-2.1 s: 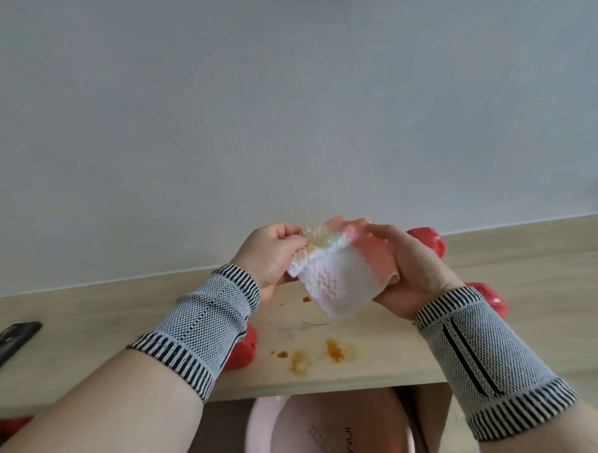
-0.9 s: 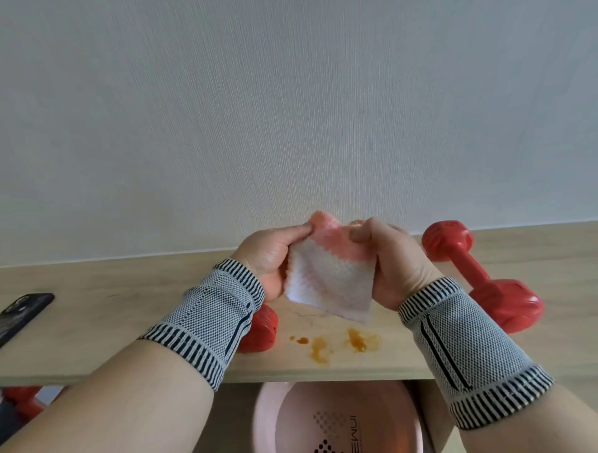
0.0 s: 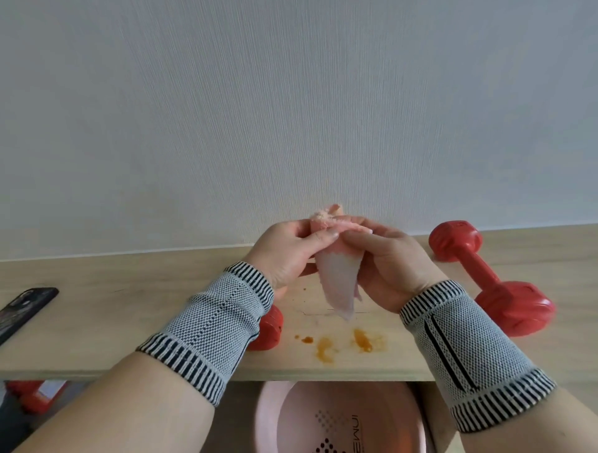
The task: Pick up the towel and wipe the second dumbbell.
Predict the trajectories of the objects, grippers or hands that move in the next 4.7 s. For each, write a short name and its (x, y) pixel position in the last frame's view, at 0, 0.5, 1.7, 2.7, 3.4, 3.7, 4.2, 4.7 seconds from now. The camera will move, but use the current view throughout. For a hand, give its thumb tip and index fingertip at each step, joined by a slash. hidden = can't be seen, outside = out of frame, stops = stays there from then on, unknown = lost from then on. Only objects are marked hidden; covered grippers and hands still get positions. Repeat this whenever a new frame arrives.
pink and white towel: (338, 261) (327, 273) (297, 276) (262, 298) (274, 291) (292, 271) (268, 272) (257, 288)
red dumbbell: (272, 316) (272, 316) (248, 287) (243, 286) (240, 290) (247, 284) (249, 285) (244, 286)
left hand: (340, 231)/(340, 229) (296, 232)/(302, 236) (276, 278)/(264, 286) (246, 286)/(250, 288) (251, 288)/(251, 292) (267, 291)/(262, 292) (252, 291)/(263, 290) (245, 295)/(254, 289)
right hand: (342, 232)/(329, 230) (323, 247)/(318, 254) (288, 263)/(274, 270) (260, 291)/(234, 292) (263, 281)/(255, 283) (276, 257)/(279, 248) (266, 261)/(249, 252) (260, 279)/(239, 274)

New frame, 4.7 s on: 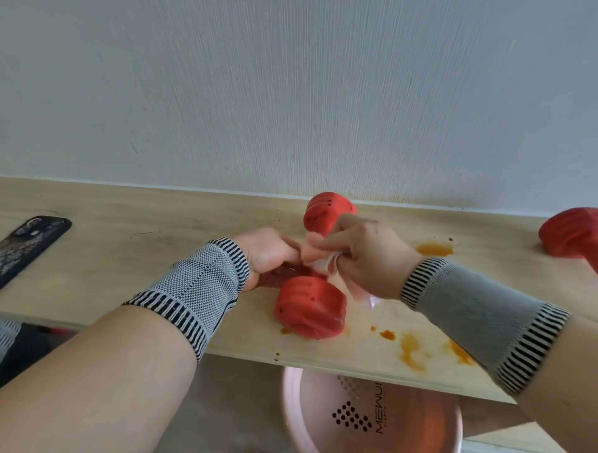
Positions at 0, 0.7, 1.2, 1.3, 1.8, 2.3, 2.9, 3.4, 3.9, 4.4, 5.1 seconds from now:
pink and white towel: (327, 262) (334, 243) (345, 261) (341, 278) (359, 293) (385, 280) (451, 266) (483, 267) (471, 274) (442, 270) (406, 265)
red dumbbell: (320, 262) (320, 264) (327, 266) (323, 264) (320, 263) (317, 264) (370, 250) (354, 233) (332, 219) (334, 202) (356, 204)
left hand: (305, 265)/(319, 261) (323, 253)/(319, 262) (317, 263)/(329, 262) (305, 265)/(325, 261) (313, 262)/(322, 263) (330, 260)/(327, 259) (400, 241)/(400, 240) (359, 205)/(355, 192) (329, 192)/(319, 186) (341, 167)/(325, 157) (387, 194)/(373, 189)
right hand: (332, 251)/(304, 241) (326, 231)/(313, 215) (341, 247)/(321, 232) (330, 272)/(309, 261) (330, 278)/(341, 279) (354, 252)/(371, 264) (423, 235)/(421, 238) (461, 218)/(458, 223) (463, 228)/(449, 241) (429, 231)/(416, 237) (420, 255)/(383, 252)

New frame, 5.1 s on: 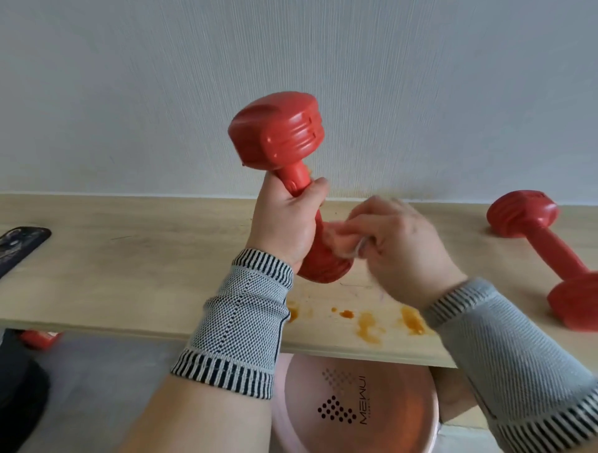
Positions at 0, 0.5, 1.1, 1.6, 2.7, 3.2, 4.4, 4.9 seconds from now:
pink and white towel: (348, 243) (327, 264) (341, 249) (383, 291) (326, 262) (373, 286) (347, 235) (378, 252)
red dumbbell: (301, 191) (300, 197) (297, 201) (280, 201) (290, 204) (286, 203) (292, 212) (261, 215)
left hand: (326, 181)/(315, 178) (324, 188)/(313, 184) (322, 196)/(311, 187) (293, 158)/(287, 172) (311, 195)/(306, 200) (308, 193)/(301, 200) (313, 196)/(308, 209) (266, 184)/(270, 189)
right hand: (355, 231)/(331, 234) (335, 248)/(313, 256) (345, 238)/(324, 242) (360, 266)/(367, 271) (339, 245)/(309, 255) (358, 246)/(348, 255) (346, 225)/(331, 231) (365, 207)/(364, 199)

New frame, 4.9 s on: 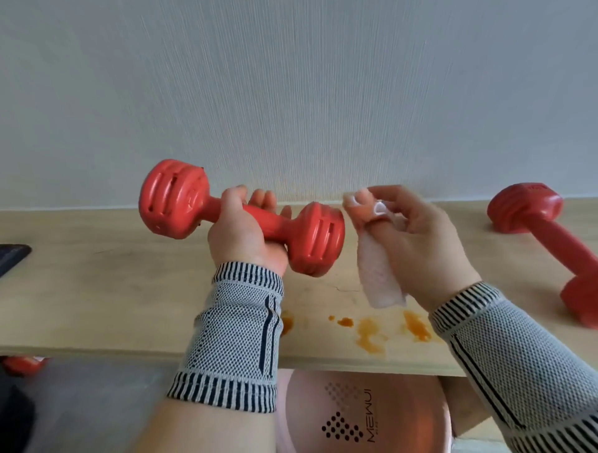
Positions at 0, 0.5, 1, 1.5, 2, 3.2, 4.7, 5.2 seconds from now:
pink and white towel: (376, 252) (324, 255) (314, 265) (328, 260) (335, 250) (306, 272) (329, 254) (343, 247)
red dumbbell: (249, 219) (246, 227) (243, 227) (245, 229) (247, 232) (242, 240) (242, 241) (244, 235)
left hand: (252, 186)/(256, 190) (248, 200)/(255, 207) (244, 202)/(253, 210) (249, 207)/(254, 213) (253, 208)/(255, 215) (249, 218)/(253, 223) (250, 220)/(250, 224) (253, 211)/(251, 218)
right hand: (359, 204)/(357, 196) (332, 252)/(320, 240) (325, 259)/(308, 257) (335, 247)/(315, 244) (334, 231)/(322, 226) (323, 265)/(304, 268) (344, 243)/(315, 243) (355, 226)/(322, 223)

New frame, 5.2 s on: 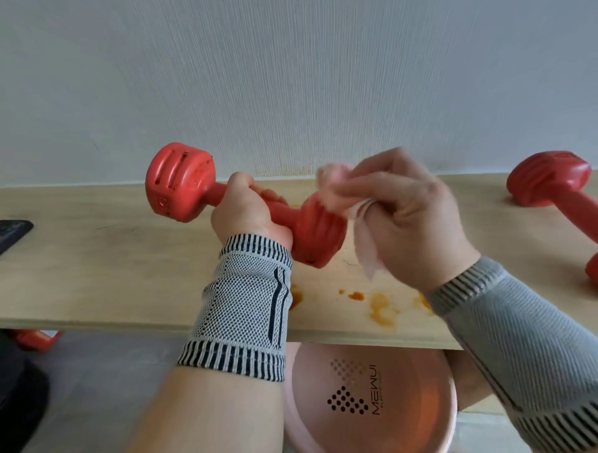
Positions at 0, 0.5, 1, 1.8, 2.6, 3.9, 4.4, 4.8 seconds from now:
pink and white towel: (357, 215) (359, 222) (370, 225) (361, 217) (377, 256) (336, 226) (339, 221) (359, 215)
red dumbbell: (250, 205) (257, 197) (261, 200) (254, 205) (271, 179) (254, 203) (253, 207) (258, 204)
left hand: (259, 181)/(257, 188) (266, 168)/(257, 178) (268, 172)/(260, 182) (260, 173)/(251, 186) (242, 125)/(273, 158) (245, 152)/(249, 177) (244, 162)/(249, 184) (253, 161)/(256, 180)
right hand: (370, 193)/(334, 190) (357, 204)/(335, 209) (368, 199)/(340, 196) (371, 198)/(342, 201) (364, 221)/(355, 224) (355, 216)/(321, 210) (351, 212)/(320, 204) (361, 201)/(330, 195)

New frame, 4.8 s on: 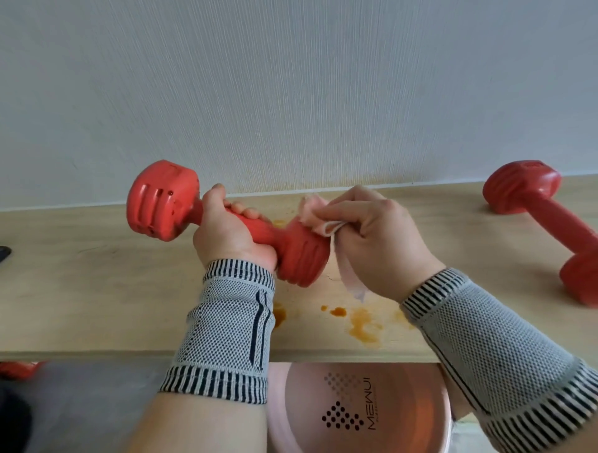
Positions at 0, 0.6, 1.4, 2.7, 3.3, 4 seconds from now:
pink and white towel: (335, 232) (368, 262) (344, 265) (315, 238) (306, 239) (307, 238)
red dumbbell: (235, 224) (234, 217) (244, 201) (243, 218) (248, 222) (238, 226)
left hand: (230, 181)/(232, 201) (226, 175)/(227, 194) (237, 160)/(253, 172) (248, 173)/(254, 201) (260, 180)/(263, 200) (245, 188)/(246, 205)
right hand: (337, 218)/(306, 212) (344, 216)/(335, 235) (339, 210)/(326, 233) (338, 229)/(308, 234) (332, 231)/(296, 237) (339, 226)/(309, 239)

